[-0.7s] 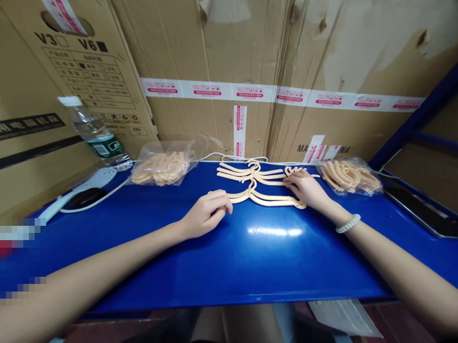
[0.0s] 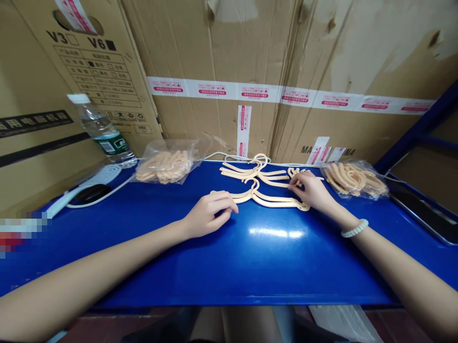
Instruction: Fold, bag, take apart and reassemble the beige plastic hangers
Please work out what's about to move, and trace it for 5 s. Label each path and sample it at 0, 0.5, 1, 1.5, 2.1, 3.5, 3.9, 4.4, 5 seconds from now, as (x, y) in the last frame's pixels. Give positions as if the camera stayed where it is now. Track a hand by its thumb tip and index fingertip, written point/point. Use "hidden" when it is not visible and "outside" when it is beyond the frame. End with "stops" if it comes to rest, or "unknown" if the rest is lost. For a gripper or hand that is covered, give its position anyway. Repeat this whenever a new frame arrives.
beige plastic hanger: (258, 171) (273, 148) (258, 162) (246, 177) (247, 180) stops
beige hanger clip arm: hidden hidden hidden hidden (299, 179) (292, 173) (309, 182) (302, 180) (300, 178)
left hand: (231, 207)/(237, 214) (230, 199)/(235, 202) (228, 194)/(227, 180) (226, 194)/(234, 187) stops
right hand: (289, 186)/(292, 188) (304, 171)/(312, 175) (296, 181)/(303, 182) (296, 179)/(297, 182) (296, 184)/(291, 181) (292, 186)/(291, 177) (291, 186)/(295, 186) (290, 190)/(292, 190) (289, 188)/(294, 190)

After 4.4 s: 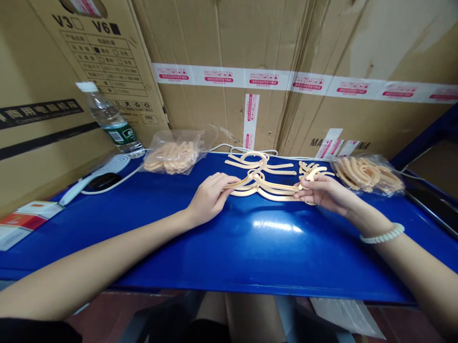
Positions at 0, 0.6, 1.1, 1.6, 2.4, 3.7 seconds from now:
beige plastic hanger: (253, 175) (253, 174) (250, 166) (255, 186) (259, 185) (260, 183)
beige hanger clip arm: (312, 173) (310, 172) (319, 165) (318, 190) stops
left hand: (232, 188)/(240, 184) (232, 187)/(240, 182) (232, 185)/(237, 179) (227, 193)/(226, 195) (228, 193)/(233, 194) (229, 191)/(234, 190)
right hand: (299, 184)/(301, 184) (298, 181)/(302, 184) (307, 173)/(305, 166) (327, 195)/(325, 191) (322, 200)/(334, 200) (322, 195)/(330, 193)

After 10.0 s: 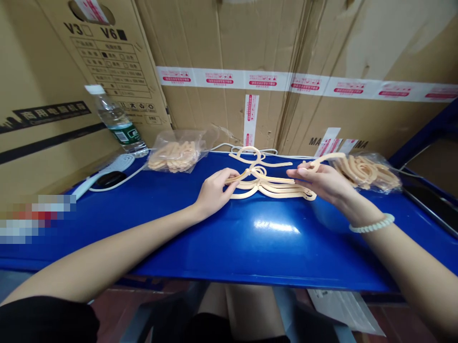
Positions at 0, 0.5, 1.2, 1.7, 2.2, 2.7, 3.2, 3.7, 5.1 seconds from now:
beige plastic hanger: (251, 171) (253, 171) (253, 172) (245, 161) (259, 189) (260, 185) (261, 181) stops
beige hanger clip arm: (320, 161) (311, 165) (312, 161) (319, 155) (321, 186) stops
left hand: (237, 181)/(239, 179) (238, 180)/(239, 179) (239, 182)/(241, 180) (235, 180)/(237, 173) (238, 195)/(238, 198) (231, 195)/(232, 198) (229, 187)/(230, 190) (233, 196)/(240, 180) (236, 191)/(241, 180)
right hand: (294, 169)/(300, 169) (292, 174)/(299, 175) (291, 172)/(300, 173) (310, 154)/(306, 157) (329, 188)/(326, 185) (320, 201)/(324, 199) (316, 197)/(323, 195) (313, 182)/(322, 183) (292, 199)/(292, 186)

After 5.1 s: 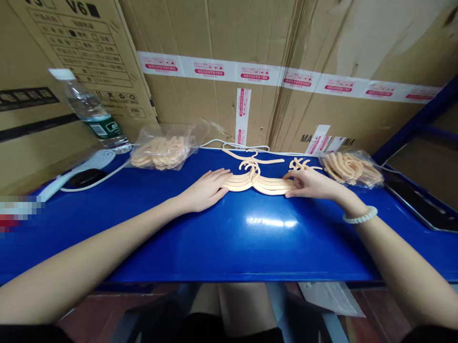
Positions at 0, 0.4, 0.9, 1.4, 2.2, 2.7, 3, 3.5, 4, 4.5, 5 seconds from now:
left hand: (228, 188)/(233, 176) (227, 189)/(232, 177) (226, 189)/(234, 176) (216, 177)/(227, 170) (210, 173)/(216, 166) (211, 174)/(217, 166) (212, 174)/(217, 167) (216, 170)/(223, 162) (232, 156)/(240, 153) (241, 157)/(243, 158) (239, 155)/(238, 154)
right hand: (284, 195)/(284, 182) (286, 198)/(283, 181) (305, 156)/(306, 161) (312, 156)/(313, 159) (303, 165)/(299, 165) (303, 166)/(298, 167) (301, 169)/(293, 167) (298, 170)/(289, 167) (298, 169)/(288, 167) (294, 171)/(288, 172) (296, 163)/(290, 164)

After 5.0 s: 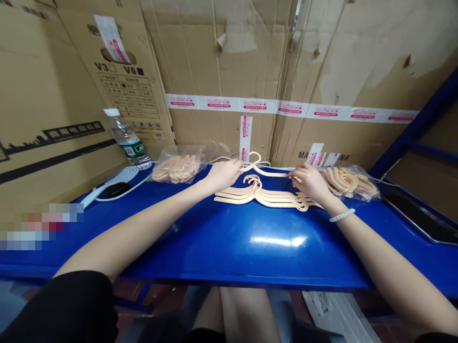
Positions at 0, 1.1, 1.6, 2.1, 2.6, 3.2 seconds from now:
beige plastic hanger: (253, 167) (250, 175) (253, 177) (253, 179) (254, 180) (244, 167)
beige hanger clip arm: (296, 176) (296, 164) (299, 174) (296, 175) (297, 172) (302, 165)
left hand: (241, 170)/(241, 169) (232, 186)/(239, 182) (233, 187)/(240, 184) (234, 188)/(241, 185) (233, 189)/(242, 185) (233, 184)/(235, 181)
right hand: (292, 177)/(287, 178) (286, 177)/(289, 173) (287, 178)/(291, 180) (284, 185)/(290, 184) (281, 182)/(289, 185) (297, 167)/(296, 170)

